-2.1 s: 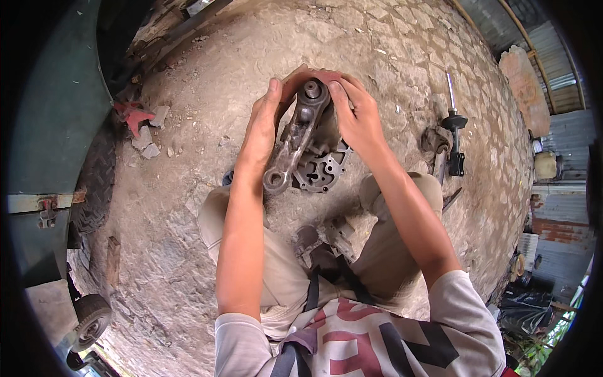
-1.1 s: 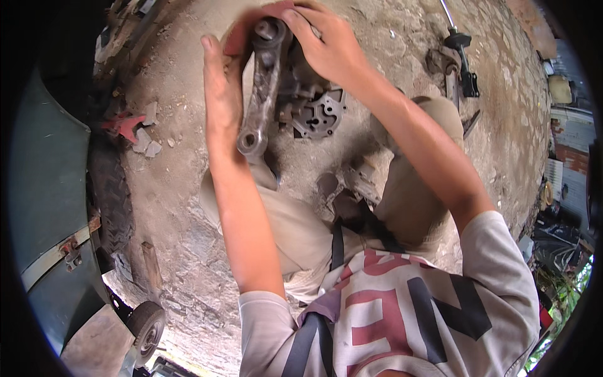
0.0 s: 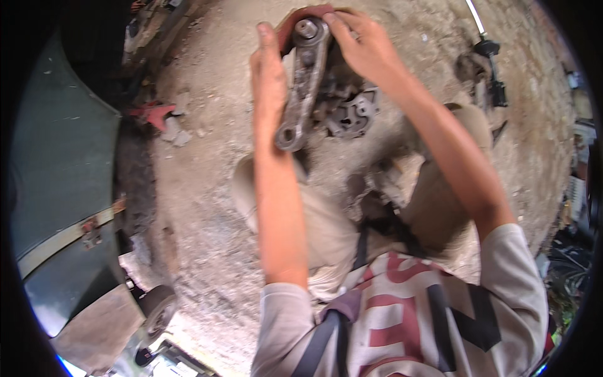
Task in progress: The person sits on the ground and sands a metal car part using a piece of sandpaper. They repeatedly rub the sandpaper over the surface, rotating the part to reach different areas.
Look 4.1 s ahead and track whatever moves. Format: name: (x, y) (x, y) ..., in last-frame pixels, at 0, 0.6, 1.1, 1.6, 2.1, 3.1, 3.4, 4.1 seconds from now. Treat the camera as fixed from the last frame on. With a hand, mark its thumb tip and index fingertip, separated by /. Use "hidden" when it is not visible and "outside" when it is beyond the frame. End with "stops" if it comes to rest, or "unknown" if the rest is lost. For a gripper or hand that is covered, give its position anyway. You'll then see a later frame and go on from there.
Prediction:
reddish sandpaper piece: (301, 13) (290, 19) (306, 10) (315, 7) (319, 11) (309, 14) (309, 12) (302, 8)
metal suspension arm with ball joint: (302, 85) (294, 90) (312, 83) (319, 82) (318, 82) (311, 82) (310, 84) (305, 87)
left hand: (255, 26)/(305, 28) (240, 33)/(280, 21) (271, 22)/(305, 19) (265, 19)/(308, 16) (274, 22)/(312, 22) (273, 23)/(304, 21) (286, 30)/(304, 32) (285, 28)/(283, 29)
right hand: (326, 19)/(322, 15) (323, 23)/(316, 18) (331, 18)/(326, 15) (339, 14)/(338, 17) (341, 21)/(336, 16) (337, 22)/(338, 22) (337, 19)/(340, 20) (331, 17)/(334, 15)

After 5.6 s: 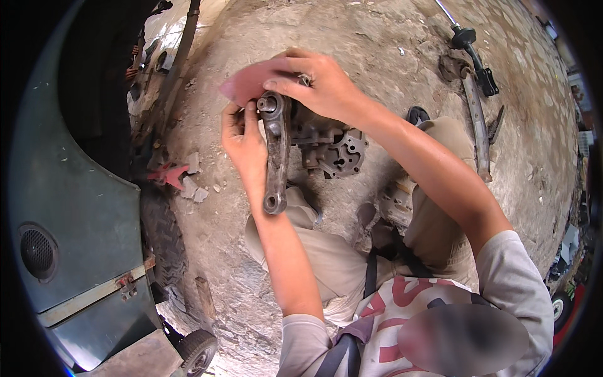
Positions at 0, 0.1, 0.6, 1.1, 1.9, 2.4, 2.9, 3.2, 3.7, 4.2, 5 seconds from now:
reddish sandpaper piece: (253, 79) (258, 83) (256, 94) (272, 91) (281, 65) (291, 59) (282, 67) (286, 71) (282, 78) (275, 78) (277, 74)
metal suspension arm with ball joint: (277, 154) (277, 154) (283, 152) (292, 144) (316, 109) (316, 108) (314, 113) (323, 105) (312, 124) (308, 124) (304, 129)
left hand: (249, 103)/(244, 94) (253, 104)/(253, 95) (248, 108)/(246, 94) (246, 111)/(267, 101) (243, 93)/(271, 96) (229, 111)/(247, 108) (242, 111)/(224, 104) (245, 111)/(234, 103) (218, 117)/(216, 106) (233, 108)/(233, 97) (238, 107)/(240, 98)
right hand: (271, 80)/(268, 68) (270, 87)/(262, 76) (272, 109)/(270, 85) (298, 78)/(287, 77) (271, 32)/(276, 67) (291, 36)/(282, 63) (274, 51)/(278, 71) (261, 62)/(282, 70) (275, 63)/(282, 85) (255, 66)/(274, 88) (271, 56)/(270, 77)

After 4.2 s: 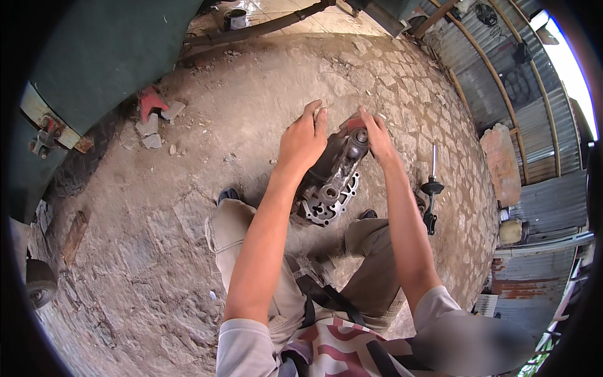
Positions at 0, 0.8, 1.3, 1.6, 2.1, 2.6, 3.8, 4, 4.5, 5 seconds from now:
metal suspension arm with ball joint: (344, 167) (340, 167) (330, 169) (326, 168) (328, 181) (329, 183) (321, 170) (325, 170) (333, 169) (333, 168)
left hand: (322, 112)/(316, 104) (324, 114)/(318, 109) (330, 137)/(325, 134) (333, 115)/(328, 113) (354, 160)/(333, 120) (354, 158)/(332, 140) (332, 114)/(328, 125) (337, 112)/(336, 123) (359, 123)/(338, 108) (364, 129)/(340, 111)
right hand: (358, 107)/(342, 126) (372, 112)/(350, 119) (359, 123)/(347, 120) (352, 122)/(342, 119) (360, 131)/(346, 125) (363, 135)/(349, 129) (362, 120)/(345, 110) (361, 119)/(344, 110) (370, 117)/(350, 109) (378, 113)/(355, 106)

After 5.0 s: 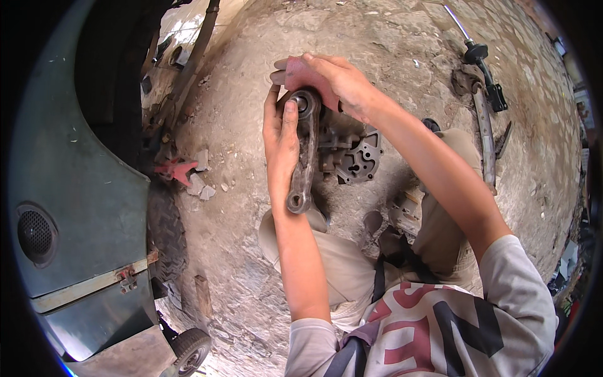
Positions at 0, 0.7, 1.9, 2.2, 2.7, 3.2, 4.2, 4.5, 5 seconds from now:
reddish sandpaper piece: (308, 76) (300, 76) (281, 91) (280, 89) (285, 85) (287, 86) (294, 92) (295, 87) (296, 85)
left hand: (293, 95)/(277, 82) (284, 100)/(288, 100) (284, 118)/(287, 115) (283, 114)/(286, 116) (282, 112)/(286, 107) (281, 109)/(282, 102) (293, 113)/(293, 104) (291, 111)/(290, 102) (289, 109)/(287, 101)
right hand: (305, 54)/(283, 65) (310, 68)/(305, 79) (302, 88)/(299, 93) (300, 88)/(300, 91) (304, 84)/(309, 90) (308, 92)/(309, 92) (317, 101)/(307, 84) (321, 98)/(316, 86) (321, 95)/(326, 94)

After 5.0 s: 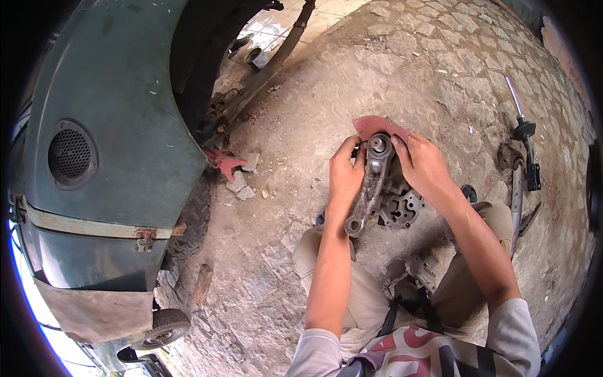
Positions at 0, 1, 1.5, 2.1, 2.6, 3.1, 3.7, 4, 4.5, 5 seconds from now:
reddish sandpaper piece: (377, 126) (372, 128) (360, 132) (371, 124) (371, 126) (372, 126) (369, 127) stops
metal suspension arm with ball joint: (370, 186) (365, 186) (356, 190) (363, 186) (366, 183) stops
left hand: (363, 144)/(362, 137) (361, 145)/(363, 139) (349, 140)/(354, 137) (357, 147)/(359, 140) (363, 149)/(362, 140) (362, 148)/(360, 140) (360, 146)/(360, 141) (361, 147)/(360, 142) stops
right hand: (396, 142)/(398, 141) (391, 142)/(388, 133) (380, 148)/(379, 132) (387, 143)/(386, 125) (393, 141)/(389, 128) stops

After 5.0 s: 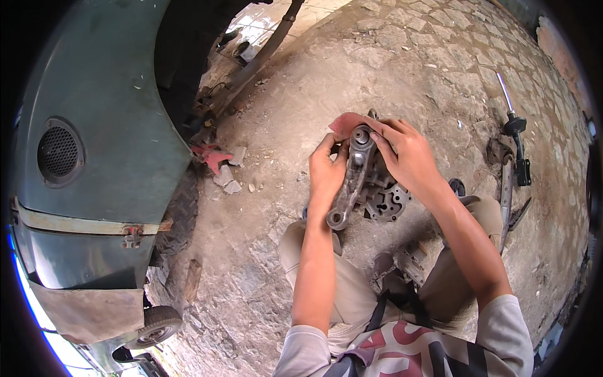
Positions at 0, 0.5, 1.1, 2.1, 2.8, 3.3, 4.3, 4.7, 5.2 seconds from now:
metal suspension arm with ball joint: (352, 177) (354, 177) (351, 178) (338, 179) stops
left hand: (347, 143)/(347, 137) (345, 143)/(346, 137) (345, 141)/(347, 135) (335, 137)/(336, 136) (328, 136)/(330, 134) (331, 135)/(331, 136) (329, 137)/(329, 136) (328, 136)/(327, 134) (330, 137)/(332, 136)

